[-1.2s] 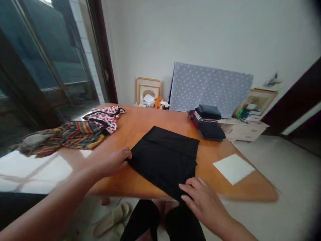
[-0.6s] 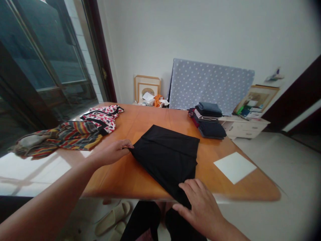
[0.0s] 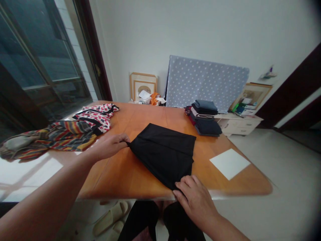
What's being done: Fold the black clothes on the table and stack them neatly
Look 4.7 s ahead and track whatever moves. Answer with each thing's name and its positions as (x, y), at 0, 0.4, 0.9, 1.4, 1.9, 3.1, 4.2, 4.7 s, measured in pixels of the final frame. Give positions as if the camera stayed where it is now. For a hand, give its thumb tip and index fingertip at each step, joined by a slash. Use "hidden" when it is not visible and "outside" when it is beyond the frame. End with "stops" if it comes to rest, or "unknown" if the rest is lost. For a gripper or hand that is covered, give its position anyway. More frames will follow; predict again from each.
black garment: (166, 153) (165, 143) (169, 138) (169, 139) (170, 140) (143, 155) (147, 179) (153, 182)
left hand: (128, 144)/(128, 145) (131, 136)/(133, 137) unknown
right hand: (177, 192)/(175, 189) (184, 168)/(185, 171) (189, 130)/(190, 135) (186, 134)/(186, 135) (189, 136)/(193, 132) (168, 169)/(167, 159) (174, 193)/(168, 184) (178, 194)/(177, 193)

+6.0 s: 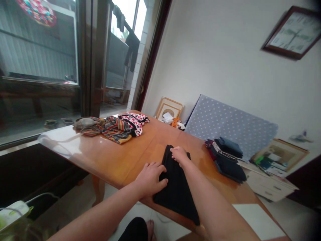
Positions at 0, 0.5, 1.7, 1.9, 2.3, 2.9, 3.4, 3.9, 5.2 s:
left hand: (167, 182)/(166, 175) (167, 182)/(168, 173) (157, 168)/(161, 169) (158, 169)/(161, 170) (164, 174)/(167, 171) (164, 175)/(166, 175) (170, 177)/(169, 173) (168, 178)/(168, 173) (181, 205)/(185, 201)
right hand: (171, 150)/(172, 154) (171, 151)/(171, 152) (168, 155)/(168, 152) (163, 166)/(164, 159) (168, 173)/(169, 164) (185, 183)/(186, 173) (185, 162)/(187, 157) (182, 157)/(186, 153) (203, 220)/(197, 201)

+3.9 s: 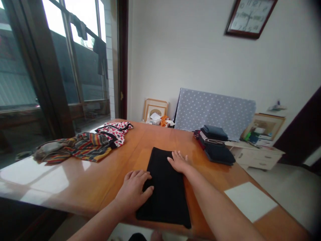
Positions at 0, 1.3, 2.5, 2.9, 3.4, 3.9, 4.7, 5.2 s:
black garment: (166, 185) (166, 185) (166, 178) (167, 179) (167, 175) (165, 170) stops
left hand: (152, 188)/(153, 181) (167, 216)/(172, 209) (159, 219)/(167, 204) (144, 212)/(154, 206) (157, 173)/(161, 171) (156, 164)/(154, 168) (154, 164)/(151, 166) (154, 164)/(150, 162)
right hand: (169, 157)/(173, 152) (195, 223)/(187, 203) (185, 207)/(178, 196) (185, 208)/(179, 201) (183, 180)/(178, 174) (179, 166)/(179, 175) (182, 164)/(181, 172) (182, 168)/(181, 172)

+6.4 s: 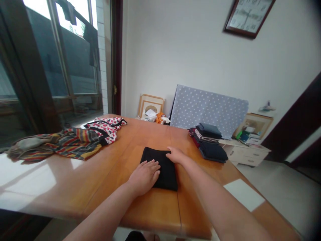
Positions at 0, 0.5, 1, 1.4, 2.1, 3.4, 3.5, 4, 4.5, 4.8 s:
black garment: (160, 168) (160, 167) (157, 172) (153, 174) (155, 179) (164, 176) (164, 176) (164, 176) (163, 175) (160, 175)
left hand: (159, 173)/(161, 168) (159, 173)/(162, 169) (160, 176)/(158, 177) (144, 175)/(142, 168) (145, 193)/(144, 187) (160, 182)/(162, 171) (161, 182)/(163, 171) (177, 182)/(175, 168) (170, 191)/(173, 171) (155, 186)/(165, 175)
right hand: (168, 156)/(166, 149) (167, 157)/(165, 156) (169, 181)/(164, 176) (170, 180)/(165, 174) (174, 195)/(167, 183) (190, 160)/(185, 161) (190, 162)/(185, 162) (192, 161)/(187, 162) (190, 162)/(185, 165) (191, 163)/(186, 166)

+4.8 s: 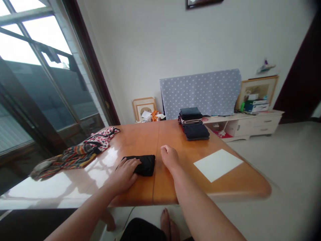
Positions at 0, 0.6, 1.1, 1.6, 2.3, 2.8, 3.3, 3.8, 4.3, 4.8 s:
black garment: (138, 165) (128, 168) (127, 169) (131, 168) (140, 166) (142, 166) (141, 165) (138, 166) (128, 171) (133, 168)
left hand: (133, 175)/(141, 164) (113, 163)/(116, 167) (125, 165)/(119, 168) (139, 151)/(138, 154) (136, 165)/(137, 161) (140, 151)/(142, 145) (141, 163)/(132, 165) (121, 160)/(119, 163) (99, 171)/(100, 171) (102, 169)/(101, 161)
right hand: (163, 148)/(161, 152) (162, 149)/(160, 153) (150, 154)/(149, 155) (148, 145)/(145, 155) (149, 156)/(149, 154) (150, 153)/(151, 156) (151, 150)/(150, 155) (150, 153)/(150, 156) (150, 156)/(149, 157) (154, 156)/(153, 156)

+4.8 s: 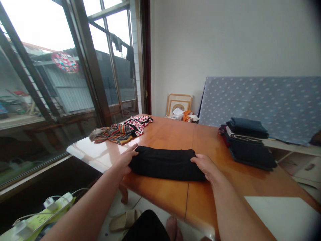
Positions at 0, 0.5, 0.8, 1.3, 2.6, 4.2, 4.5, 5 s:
black garment: (165, 164) (172, 165) (173, 164) (173, 164) (171, 163) (163, 163) (163, 164) (153, 162)
left hand: (140, 153)/(139, 144) (160, 153)/(156, 147) (171, 165)/(162, 151) (158, 156)/(161, 153) (162, 162)/(158, 150) (161, 163)/(158, 150) (157, 158)/(157, 150) (151, 169)/(152, 163)
right hand: (191, 161)/(188, 160) (191, 161)/(188, 160) (191, 161)/(189, 160) (190, 160)/(189, 161) (184, 158)/(185, 157) (180, 158)/(182, 162) (175, 167)/(179, 173) (164, 160)/(168, 159)

